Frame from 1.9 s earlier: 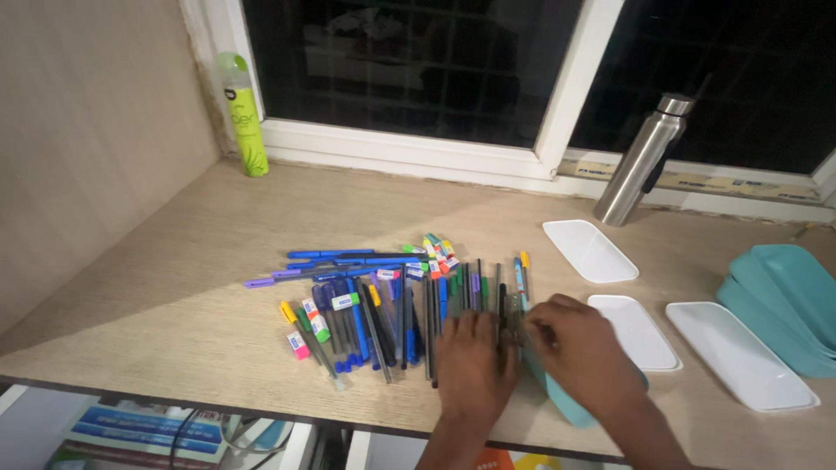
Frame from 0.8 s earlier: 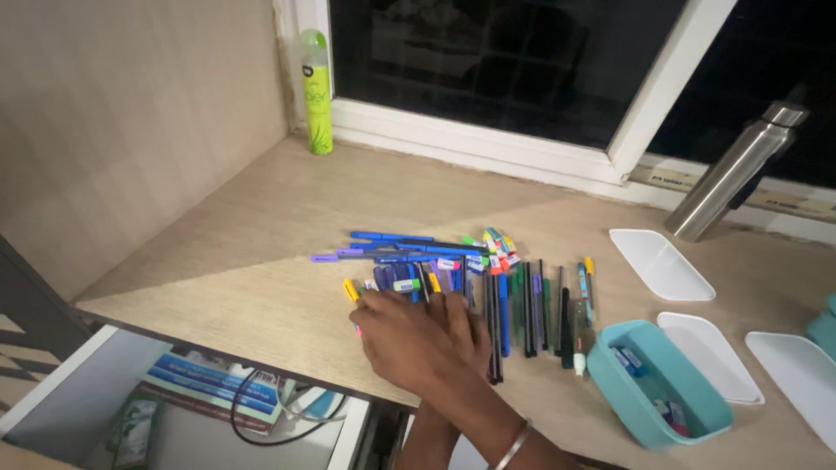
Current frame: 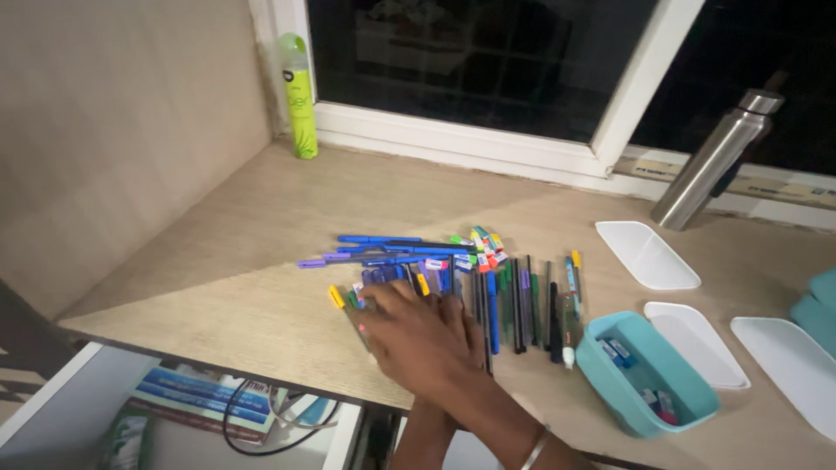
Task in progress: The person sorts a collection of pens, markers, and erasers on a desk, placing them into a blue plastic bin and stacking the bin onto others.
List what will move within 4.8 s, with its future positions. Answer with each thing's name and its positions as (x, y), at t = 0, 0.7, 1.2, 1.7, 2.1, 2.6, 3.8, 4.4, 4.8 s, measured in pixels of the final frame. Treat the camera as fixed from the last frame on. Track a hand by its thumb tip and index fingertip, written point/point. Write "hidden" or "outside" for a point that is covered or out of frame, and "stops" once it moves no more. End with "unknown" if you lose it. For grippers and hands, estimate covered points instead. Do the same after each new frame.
white eraser with pink end: (362, 328) (565, 320) (636, 346) (628, 347) (622, 346) hidden hidden hidden hidden
left hand: (465, 323)/(447, 303) (539, 333)/(531, 314) (607, 349)/(585, 302) (615, 356)/(603, 310) (616, 357)/(602, 310) (615, 357)/(603, 310) (614, 359)/(603, 312) (613, 362)/(601, 312) (594, 352)/(583, 326)
right hand: (374, 340)/(360, 322) (571, 331)/(557, 304) (628, 356)/(627, 337) (635, 359)/(630, 340) (624, 364)/(623, 345) (626, 368)/(621, 348) (623, 365)/(620, 356) (624, 368)/(617, 353) (621, 341)/(618, 329)

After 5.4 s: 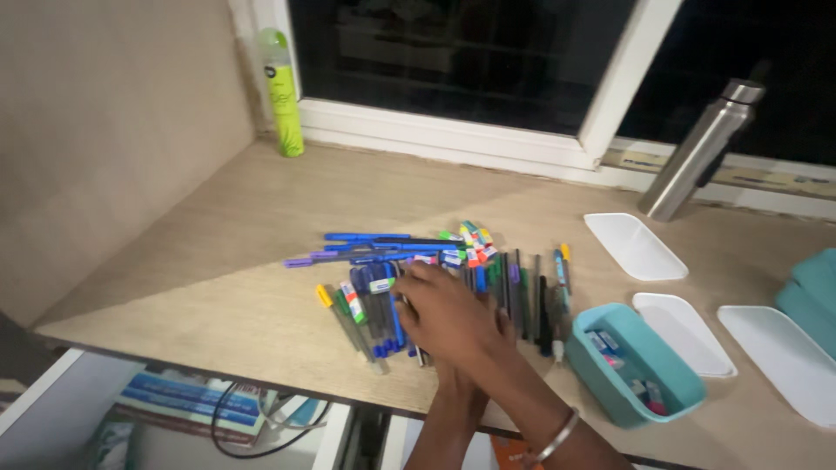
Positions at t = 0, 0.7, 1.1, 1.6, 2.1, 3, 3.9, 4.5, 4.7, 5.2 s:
white eraser with green end: (357, 309) (352, 313) (361, 312) (456, 298) (622, 345) hidden hidden hidden hidden hidden
left hand: (504, 316)/(490, 300) (495, 315)/(486, 310) (497, 314)/(485, 298) (516, 326)/(503, 296) (590, 339)/(578, 309) (604, 333)/(588, 304) (602, 337)/(585, 308) (595, 330)/(583, 308) (568, 316)/(561, 312) (526, 312)/(515, 288)
right hand: (399, 304)/(398, 294) (357, 325)/(343, 309) (363, 323)/(352, 303) (462, 316)/(450, 285) (615, 352)/(623, 333) (611, 359)/(631, 364) (624, 362)/(627, 361) (613, 342)/(618, 345) (586, 325)/(586, 319) (463, 296)/(460, 287)

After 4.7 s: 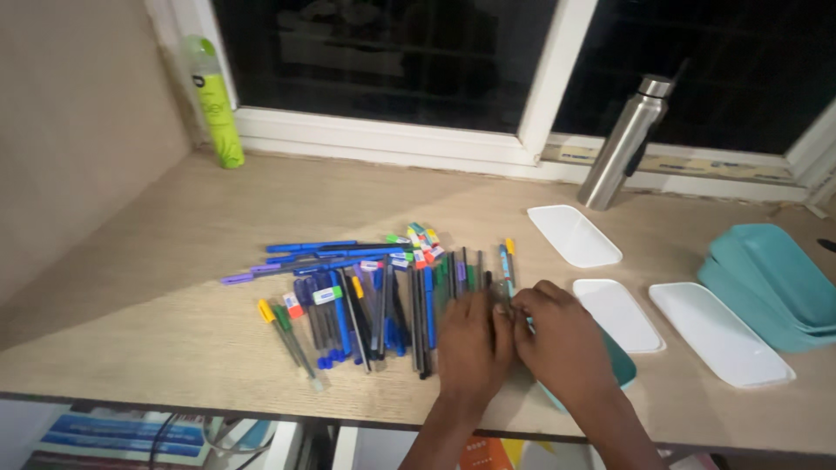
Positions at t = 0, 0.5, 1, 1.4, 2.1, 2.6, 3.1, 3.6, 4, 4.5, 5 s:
white eraser with green end and blue logo: (328, 294) (328, 294) (328, 294) (313, 298) (330, 303) (387, 293) (459, 286) (519, 298) (553, 313) hidden hidden
left hand: (502, 310)/(496, 307) (468, 310)/(456, 287) (458, 295)/(453, 302) (455, 296)/(451, 302) (460, 297)/(454, 303) (478, 309)/(463, 288) (488, 329)/(482, 308) (506, 321)/(495, 302) (520, 325)/(514, 289) (520, 328)/(519, 301) (519, 327)/(519, 302)
right hand: (519, 316)/(518, 311) (399, 300)/(397, 292) (337, 308)/(332, 303) (328, 309)/(309, 297) (342, 314)/(325, 299) (395, 303)/(378, 282) (464, 303)/(453, 275) (524, 312)/(515, 285) (558, 323)/(549, 303) (564, 339)/(557, 324) (568, 337)/(563, 328)

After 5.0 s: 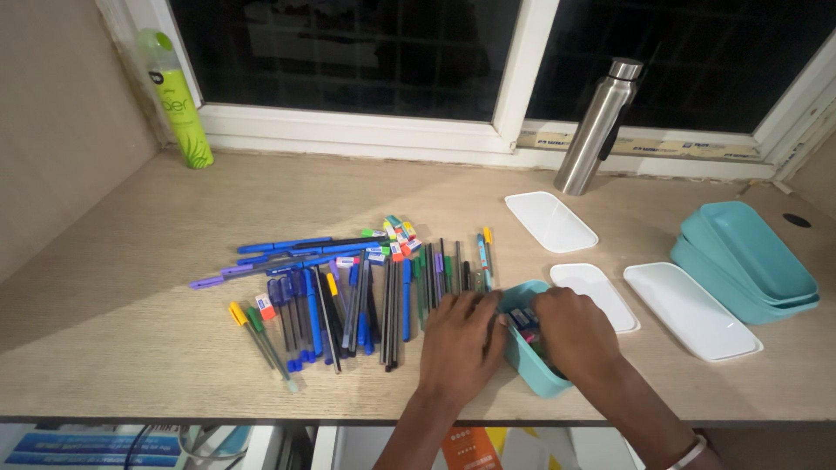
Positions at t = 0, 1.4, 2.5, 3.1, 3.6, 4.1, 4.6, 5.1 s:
white eraser with orange end: (265, 307) (265, 307) (265, 307) (265, 307) (256, 312) (256, 312) (320, 279) (435, 270)
left hand: (499, 319)/(498, 293) (499, 320)/(497, 294) (361, 273)/(371, 278) (317, 295)/(331, 267) (335, 299)/(344, 280) (336, 302)/(346, 285) (351, 294)/(363, 270) (435, 291)/(430, 277)
right hand: (550, 326)/(544, 318) (554, 323)/(539, 314) (390, 279)/(383, 272) (260, 302)/(263, 289) (262, 323)/(252, 307) (256, 318)/(239, 306) (313, 291)/(308, 264) (435, 286)/(429, 258)

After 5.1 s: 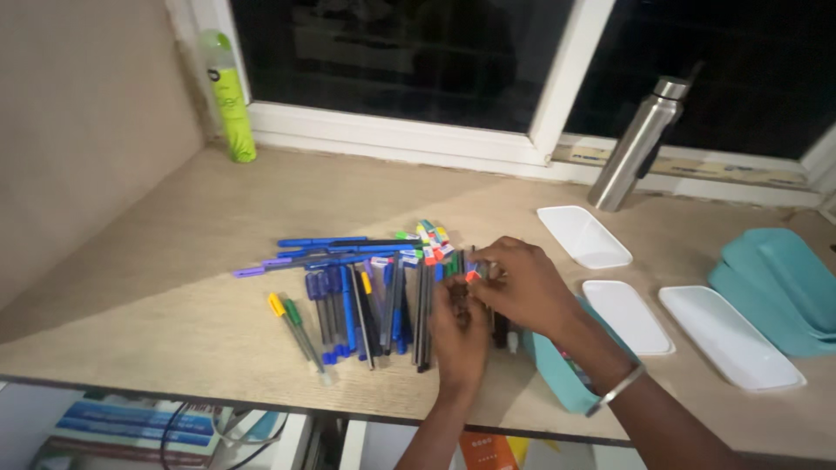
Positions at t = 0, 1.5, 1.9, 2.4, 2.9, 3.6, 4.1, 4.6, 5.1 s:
white eraser with orange end: (473, 273) (591, 330) (585, 332) (576, 332) hidden hidden (565, 337) stops
left hand: (473, 293)/(469, 279) (552, 319)/(553, 293) (554, 321)/(556, 296) (551, 323)/(555, 297) (550, 322)/(552, 295) (482, 287)/(481, 273) (428, 273)/(423, 262) (379, 271)/(366, 254) (374, 274)/(358, 256)
right hand: (475, 288)/(470, 261) (603, 339)/(584, 316) (599, 346)/(581, 320) (590, 337)/(579, 322) (589, 340)/(574, 324) (528, 292)/(518, 284) (433, 269)/(432, 262) (389, 270)/(384, 256) (378, 267)/(375, 259)

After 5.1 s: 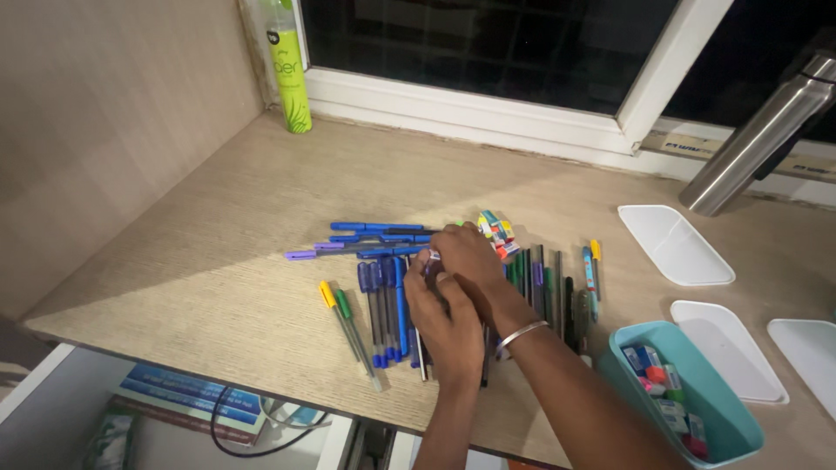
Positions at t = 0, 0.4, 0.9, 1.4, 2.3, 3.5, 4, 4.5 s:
white eraser with pink end and blue logo: (432, 255) (433, 255) (465, 248) (502, 250) (644, 350) hidden hidden hidden
left hand: (442, 276)/(424, 252) (446, 276)/(427, 254) (486, 281)/(464, 252) (526, 293)/(513, 264) (667, 377)/(673, 341) (625, 346)/(621, 317) (565, 311)/(561, 292) (525, 297)/(514, 270)
right hand: (440, 260)/(437, 250) (443, 266)/(436, 249) (475, 262)/(469, 245) (525, 267)/(518, 247) (668, 373)/(674, 367) (646, 350)/(640, 342) (578, 304)/(577, 298) (533, 280)/(523, 270)

